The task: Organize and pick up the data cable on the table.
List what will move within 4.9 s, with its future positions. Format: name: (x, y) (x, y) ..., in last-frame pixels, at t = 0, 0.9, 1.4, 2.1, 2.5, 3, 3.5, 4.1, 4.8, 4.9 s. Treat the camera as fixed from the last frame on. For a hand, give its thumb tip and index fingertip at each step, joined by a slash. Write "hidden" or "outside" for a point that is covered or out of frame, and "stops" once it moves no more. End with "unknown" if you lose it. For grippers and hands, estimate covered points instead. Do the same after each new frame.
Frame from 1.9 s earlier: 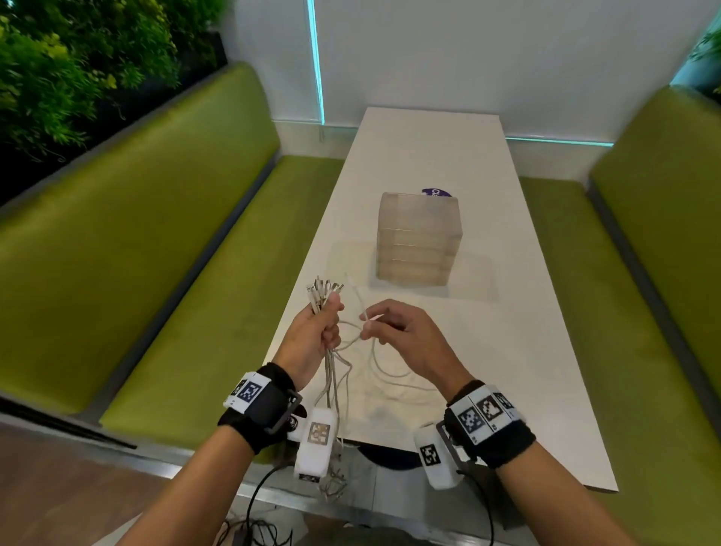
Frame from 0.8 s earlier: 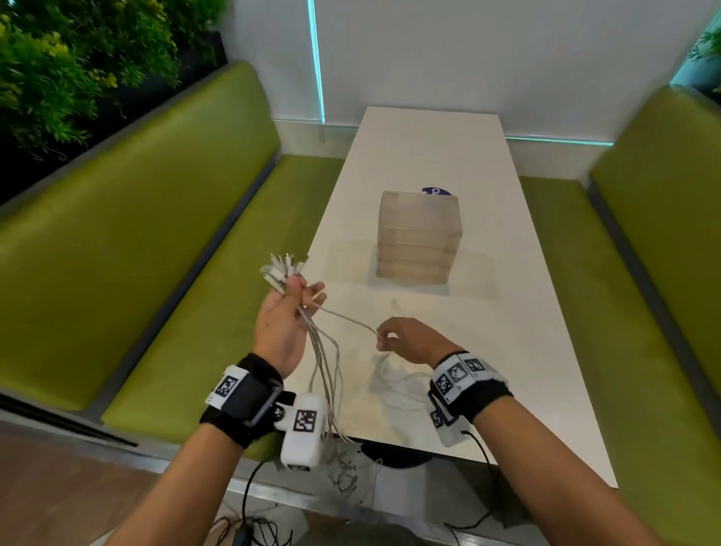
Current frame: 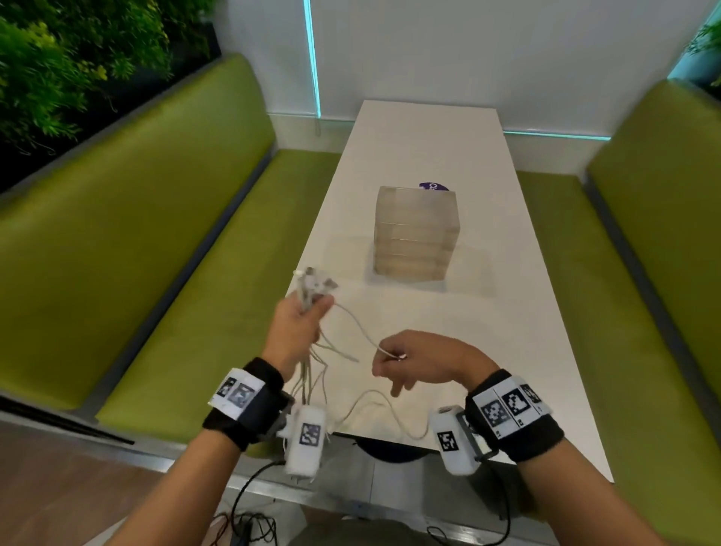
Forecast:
bunch of white data cables: (309, 332) (353, 352) (339, 364) (335, 365) (356, 344) (367, 351) (366, 350) (372, 342) (379, 321) (379, 315)
left hand: (329, 297)/(335, 297) (367, 343)/(369, 346) (364, 350)/(358, 349) (359, 326)/(351, 347) (368, 279)/(365, 307) (378, 282)/(377, 309) (374, 283)/(374, 308) (378, 274)/(377, 304) (398, 312)/(363, 249) (392, 309)/(356, 250)
right hand: (377, 367)/(375, 374) (378, 353)/(383, 353) (365, 424)/(360, 413) (370, 394)/(379, 336) (339, 401)/(343, 408) (377, 432)/(406, 443) (375, 416)/(376, 358) (371, 356)/(400, 295) (369, 281)/(362, 298) (380, 269)/(360, 279)

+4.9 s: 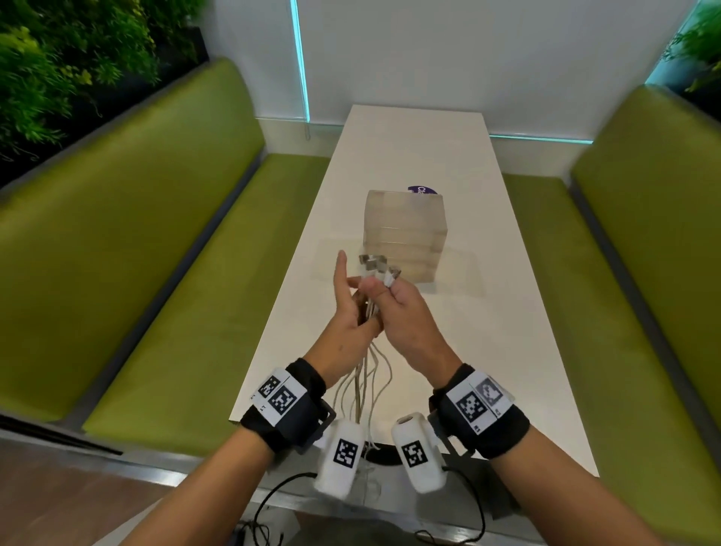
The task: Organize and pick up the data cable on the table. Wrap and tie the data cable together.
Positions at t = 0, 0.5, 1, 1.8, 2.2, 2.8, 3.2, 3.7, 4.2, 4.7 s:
bunch of white data cables: (367, 317) (369, 312) (373, 324) (364, 323) (370, 339) (406, 303) (418, 298) (390, 360) (378, 389) (397, 373)
left hand: (380, 311)/(344, 254) (376, 307)/(377, 329) (388, 331)/(383, 343) (361, 283)/(378, 290) (365, 273)/(377, 301) (401, 324)/(404, 322) (400, 342)/(399, 373) (390, 375)/(393, 400) (420, 386)/(402, 400) (416, 380)/(395, 399)
right hand: (367, 272)/(348, 282) (384, 326)/(371, 266) (390, 293)/(407, 310) (352, 336)/(347, 337) (357, 344)/(366, 371) (391, 296)/(385, 318) (410, 283)/(400, 298) (404, 369)/(407, 372) (414, 376)/(405, 385) (399, 396)/(401, 399)

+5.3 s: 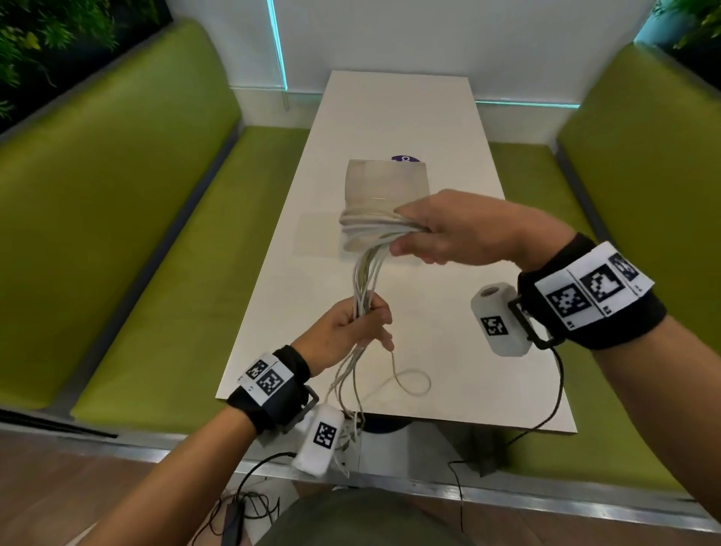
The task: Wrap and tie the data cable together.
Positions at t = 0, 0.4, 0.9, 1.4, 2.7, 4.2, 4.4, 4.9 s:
bunch of white data cables: (374, 242) (378, 210) (381, 246) (377, 248) (341, 268) (462, 192) (433, 207) (439, 210)
left hand: (383, 314)/(384, 323) (385, 333)/(386, 339) (338, 363)/(335, 304) (384, 277)/(382, 295) (363, 245)/(358, 232) (326, 348)/(327, 353) (344, 299)/(355, 286) (361, 322)/(392, 302)
right hand: (388, 244)/(414, 252) (393, 209)/(423, 223) (397, 250)/(423, 261) (389, 256)/(413, 264) (335, 299)/(342, 302) (416, 190)/(427, 211) (392, 216)/(403, 232) (397, 216)/(408, 236)

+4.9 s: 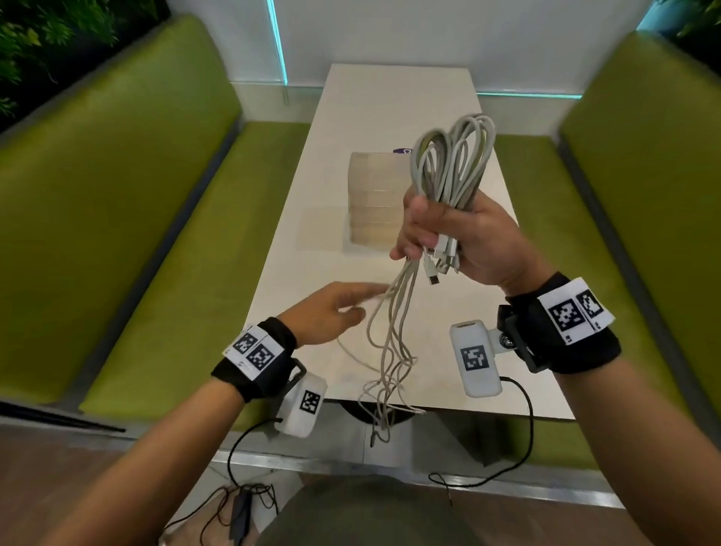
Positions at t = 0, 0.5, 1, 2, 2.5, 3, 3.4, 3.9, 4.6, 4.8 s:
bunch of white data cables: (445, 197) (431, 210) (382, 301) (385, 307) (397, 255) (405, 229) (364, 256) (359, 259) (377, 259) (393, 249)
left hand: (367, 312)/(397, 292) (392, 284)/(384, 311) (346, 232)/(408, 323) (410, 326)/(396, 330) (373, 279)/(381, 310) (359, 241)/(376, 257) (325, 220)/(363, 213) (380, 238)/(370, 221) (392, 281)/(353, 215) (394, 301)/(400, 288)
right hand: (404, 204)/(415, 224) (397, 223)/(402, 234) (404, 308)/(406, 314) (394, 323)/(403, 323) (409, 269)/(417, 266) (396, 247)/(406, 259) (336, 289)/(345, 257) (343, 282)/(351, 245) (361, 278)/(355, 278) (367, 265)/(370, 275)

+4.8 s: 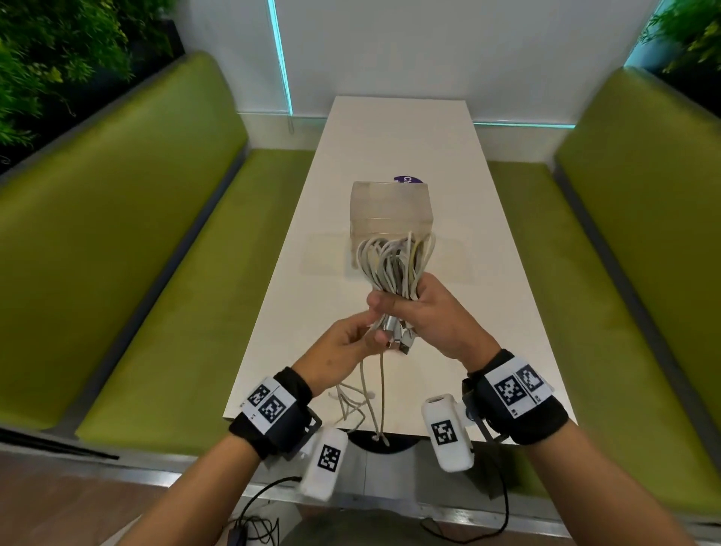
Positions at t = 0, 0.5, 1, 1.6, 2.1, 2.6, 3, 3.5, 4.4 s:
bunch of white data cables: (394, 279) (404, 265) (393, 324) (387, 352) (387, 359) (410, 277) (378, 312) (379, 315) (365, 319)
left hand: (395, 331)/(401, 317) (377, 314)/(368, 347) (361, 307)/(405, 361) (410, 360)/(396, 374) (411, 347)/(413, 365) (369, 325)/(376, 344) (350, 296)/(371, 287) (370, 303)/(369, 289) (393, 305)/(375, 286)
right hand: (369, 295)/(372, 305) (387, 284)/(397, 293) (405, 352)/(416, 344) (401, 375)/(403, 357) (403, 374)/(411, 378) (406, 298)/(419, 306) (362, 325)/(369, 326) (364, 340)/(371, 338) (353, 346)/(347, 340)

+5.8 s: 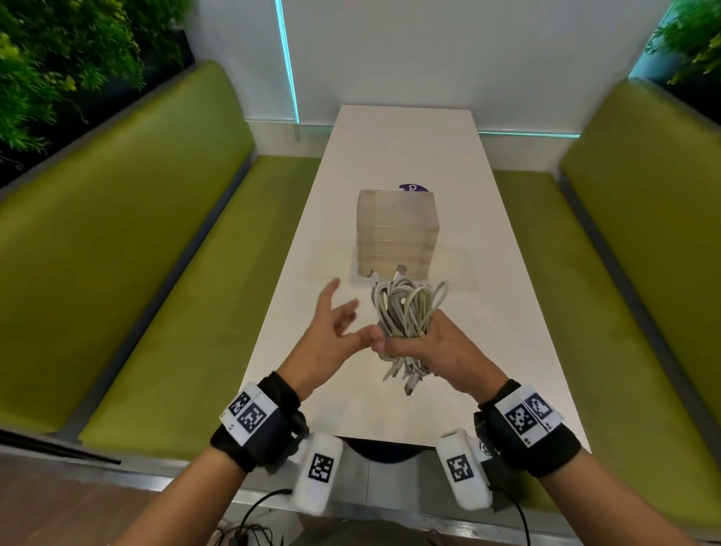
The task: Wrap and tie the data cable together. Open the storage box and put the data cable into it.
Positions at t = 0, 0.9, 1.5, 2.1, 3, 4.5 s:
bunch of white data cables: (404, 321) (344, 334) (322, 301) (311, 283) (345, 317) (384, 329)
translucent plastic storage box with drawers: (397, 234) (397, 234) (397, 234) (391, 247) (398, 292) (403, 288)
clear drawer with yellow handle: hidden hidden hidden (359, 282) (391, 345) (389, 401)
left hand: (387, 332)/(340, 275) (363, 304)/(352, 277) (340, 280)/(329, 260) (330, 262)/(319, 247) (352, 334)/(380, 300) (403, 308)/(400, 287)
right hand: (376, 346)/(375, 337) (337, 346)/(320, 344) (360, 258)/(363, 250) (362, 271)/(390, 254) (399, 363)/(390, 343) (363, 360)/(364, 343)

